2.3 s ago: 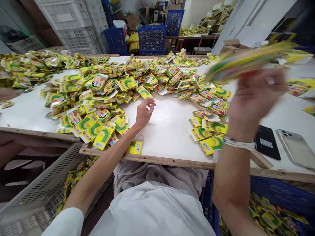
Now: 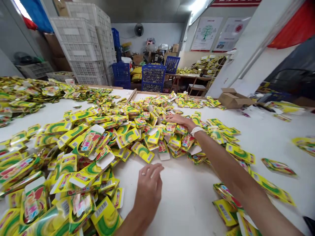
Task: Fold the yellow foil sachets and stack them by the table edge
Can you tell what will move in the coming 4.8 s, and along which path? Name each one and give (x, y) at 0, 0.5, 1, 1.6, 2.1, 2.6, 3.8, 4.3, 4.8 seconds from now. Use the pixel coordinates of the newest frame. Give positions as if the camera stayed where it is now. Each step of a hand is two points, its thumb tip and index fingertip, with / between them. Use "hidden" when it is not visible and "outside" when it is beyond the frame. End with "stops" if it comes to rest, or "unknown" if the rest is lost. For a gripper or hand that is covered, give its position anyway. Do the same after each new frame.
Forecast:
heap of yellow foil sachets: (155, 125) (161, 135) (162, 140) (157, 135) (161, 140) (164, 147) (201, 191) stops
yellow foil sachet: hidden hidden hidden hidden hidden hidden (169, 187) (166, 182) (176, 193)
left hand: (158, 176)/(170, 164) (143, 115)/(140, 110) (144, 124)/(141, 119) (138, 103)/(134, 103) (141, 115)/(138, 115) (147, 119)/(141, 118) (179, 200)/(171, 173) (174, 188)/(157, 162) (183, 198)/(164, 172)
right hand: (167, 121)/(166, 120) (176, 129)/(173, 125) (178, 135)/(177, 132) (178, 140)/(176, 137) (177, 141)/(175, 137) (185, 141)/(182, 134) (174, 178)/(173, 178) (162, 198)/(163, 192) (178, 187)/(180, 167)

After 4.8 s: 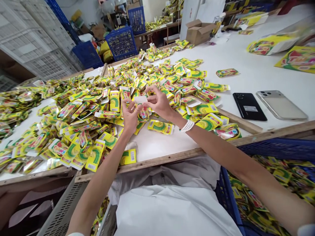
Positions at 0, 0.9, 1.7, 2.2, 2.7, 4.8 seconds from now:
yellow foil sachet: (143, 108) (143, 102) (144, 109) (142, 107) (147, 113) (155, 92)
left hand: (141, 103)/(133, 101) (145, 110)/(135, 98) (146, 114)/(135, 99) (145, 112)/(138, 103) (148, 112)/(141, 101) (143, 114)/(141, 107)
right hand: (141, 103)/(142, 93) (145, 104)/(144, 93) (143, 109)/(140, 102) (142, 108)/(138, 96) (141, 99)/(146, 101) (159, 79)/(164, 87)

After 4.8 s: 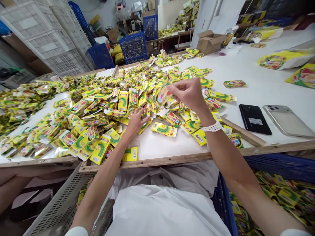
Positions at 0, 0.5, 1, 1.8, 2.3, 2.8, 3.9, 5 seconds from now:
yellow foil sachet: hidden hidden hidden (147, 103) (142, 107) (147, 108) (152, 115) (149, 118)
left hand: (149, 115)/(148, 108) (145, 115)/(145, 111) (142, 115)/(142, 116) (147, 107)/(138, 103) (146, 107)/(145, 106) (147, 108)/(142, 99) (153, 115)/(151, 107) (151, 110)/(147, 108)
right hand: (168, 85)/(172, 92) (157, 106)/(154, 102) (152, 116)/(148, 117) unknown

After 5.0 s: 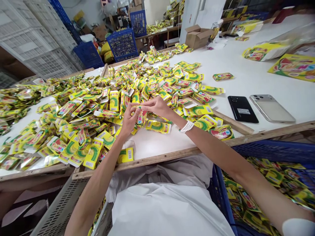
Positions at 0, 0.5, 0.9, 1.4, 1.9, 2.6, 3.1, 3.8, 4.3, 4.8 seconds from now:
yellow foil sachet: (141, 116) (141, 115) (143, 116) (141, 116) (140, 115) (150, 109) (161, 104) hidden hidden hidden
yellow foil sachet: hidden hidden hidden hidden hidden hidden hidden hidden (137, 104) (144, 107)
left hand: (142, 108)/(139, 106) (139, 105)/(138, 105) (143, 107)/(140, 107) (140, 106)/(137, 107) (139, 105)/(137, 105) (145, 110)/(142, 104) (135, 111)/(137, 106) (134, 115)/(138, 109) (136, 104)/(128, 98) (146, 110)/(138, 99)

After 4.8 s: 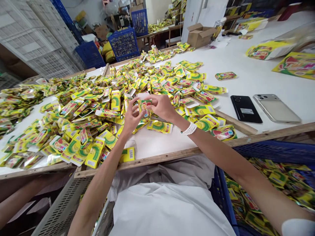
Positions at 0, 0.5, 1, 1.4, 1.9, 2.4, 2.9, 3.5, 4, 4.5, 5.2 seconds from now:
yellow foil sachet: (145, 107) (147, 107) (147, 110) (144, 109) (150, 113) (149, 115) (146, 118) (140, 116) (143, 114) (142, 116) (145, 115)
left hand: (148, 109)/(139, 99) (149, 112)/(139, 98) (149, 111)/(144, 104) (152, 114)/(143, 103) (152, 114)/(144, 102) (152, 114)/(148, 102) (146, 109)/(144, 104) (135, 103)/(136, 105) (140, 104)/(140, 106) (142, 106)/(141, 108) (144, 107)/(144, 106)
right hand: (147, 107)/(143, 101) (145, 102)/(144, 94) (144, 105)/(143, 103) (145, 104)/(143, 95) (148, 101)/(147, 102) (149, 105)/(148, 102) (145, 110)/(143, 107) (138, 109)/(136, 104) (141, 106)/(141, 108) (142, 108)/(144, 112) (142, 111)/(146, 115)

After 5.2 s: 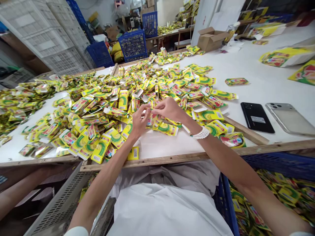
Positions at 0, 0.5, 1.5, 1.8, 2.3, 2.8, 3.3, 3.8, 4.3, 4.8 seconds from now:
yellow foil sachet: (152, 115) (236, 8) hidden hidden hidden hidden hidden hidden hidden hidden
yellow foil sachet: hidden hidden (118, 97) (151, 110) (150, 107) (151, 110) (154, 113) (152, 115) stops
left hand: (151, 107)/(151, 106) (139, 114)/(136, 105) (124, 103)/(121, 101) (148, 111)/(147, 108) (150, 108)/(142, 99) (152, 112)/(148, 104) (154, 114)/(148, 102) (151, 111)/(145, 100) (150, 110)/(148, 102) (151, 111)/(148, 104)
right hand: (149, 112)/(152, 116) (191, 66)/(188, 54) (148, 116)/(145, 108) (146, 113)/(142, 109) (149, 108)/(150, 96) (150, 110)/(147, 102) (152, 101)/(154, 106) (151, 106)/(152, 106) (151, 110)/(149, 107) (149, 109)/(146, 105)

